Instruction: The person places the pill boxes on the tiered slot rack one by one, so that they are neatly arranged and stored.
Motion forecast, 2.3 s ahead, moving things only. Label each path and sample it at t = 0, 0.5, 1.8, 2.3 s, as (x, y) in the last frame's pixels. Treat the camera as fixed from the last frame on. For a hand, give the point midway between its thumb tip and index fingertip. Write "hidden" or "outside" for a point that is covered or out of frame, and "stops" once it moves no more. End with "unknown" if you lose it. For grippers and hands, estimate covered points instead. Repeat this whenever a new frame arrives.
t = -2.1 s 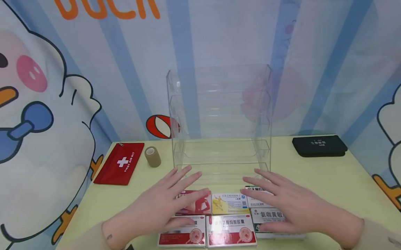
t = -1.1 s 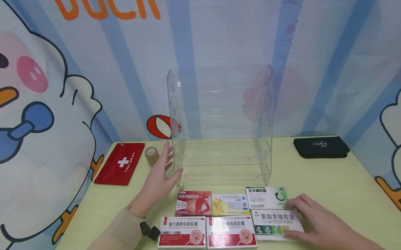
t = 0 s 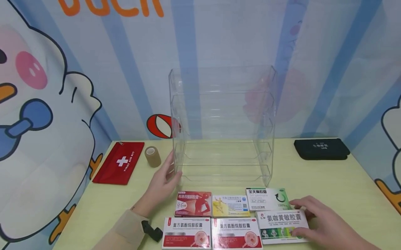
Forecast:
white pill box with green picture strip: (283, 226) (283, 212) (231, 123) (219, 86)
right hand: (281, 210) (287, 196) (244, 120) (234, 88)

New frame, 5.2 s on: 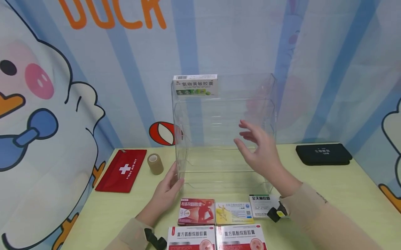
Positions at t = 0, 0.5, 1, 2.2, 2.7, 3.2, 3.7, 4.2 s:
red and white pill box: (241, 238) (241, 238) (241, 238) (241, 238) (243, 238) (245, 238) (246, 234) (249, 207)
right hand: (234, 131) (233, 169) (233, 196) (244, 226) (245, 224) (247, 223) (251, 219) (255, 198)

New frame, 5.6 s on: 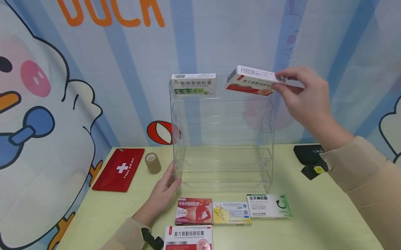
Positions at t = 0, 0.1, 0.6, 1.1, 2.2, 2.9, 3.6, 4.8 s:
red and white pill box: (255, 81) (254, 75) (251, 63) (252, 73) (249, 82) stops
right hand: (267, 85) (266, 80) (263, 67) (261, 74) (256, 79) (252, 95) (233, 151) (202, 207)

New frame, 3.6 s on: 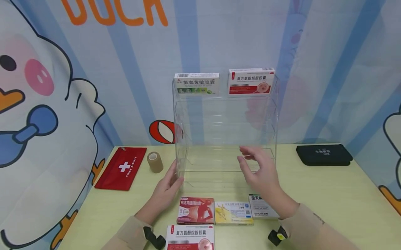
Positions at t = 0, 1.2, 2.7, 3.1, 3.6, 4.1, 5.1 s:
red and white pill box: (190, 238) (190, 238) (190, 238) (192, 233) (197, 217) (215, 175) (218, 107)
right hand: (236, 151) (205, 207) (201, 229) (203, 224) (209, 209) (228, 172) (231, 109)

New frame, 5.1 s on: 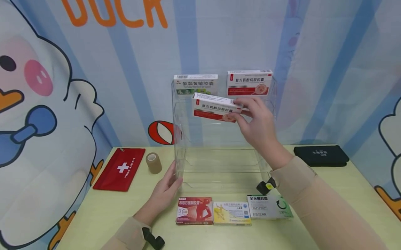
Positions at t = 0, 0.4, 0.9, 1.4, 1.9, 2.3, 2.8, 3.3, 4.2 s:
red and white pill box: (217, 108) (210, 105) (204, 107) (201, 111) stops
right hand: (229, 110) (222, 106) (216, 106) (213, 109) (213, 109) (216, 108) (222, 119) (237, 141) (258, 181)

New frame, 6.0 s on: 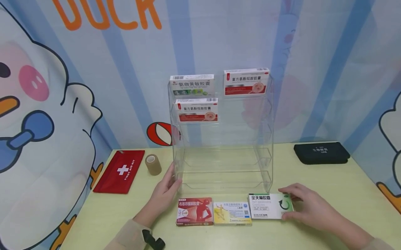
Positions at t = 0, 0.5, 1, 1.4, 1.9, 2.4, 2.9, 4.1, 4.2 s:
white and green pill box with circular arrow: (271, 206) (273, 209) (274, 195) (273, 176) (263, 149) (253, 117) (249, 94) (247, 105) (247, 105)
right hand: (272, 198) (275, 196) (280, 186) (280, 171) (274, 146) (266, 117) (262, 97) (256, 104) (255, 105)

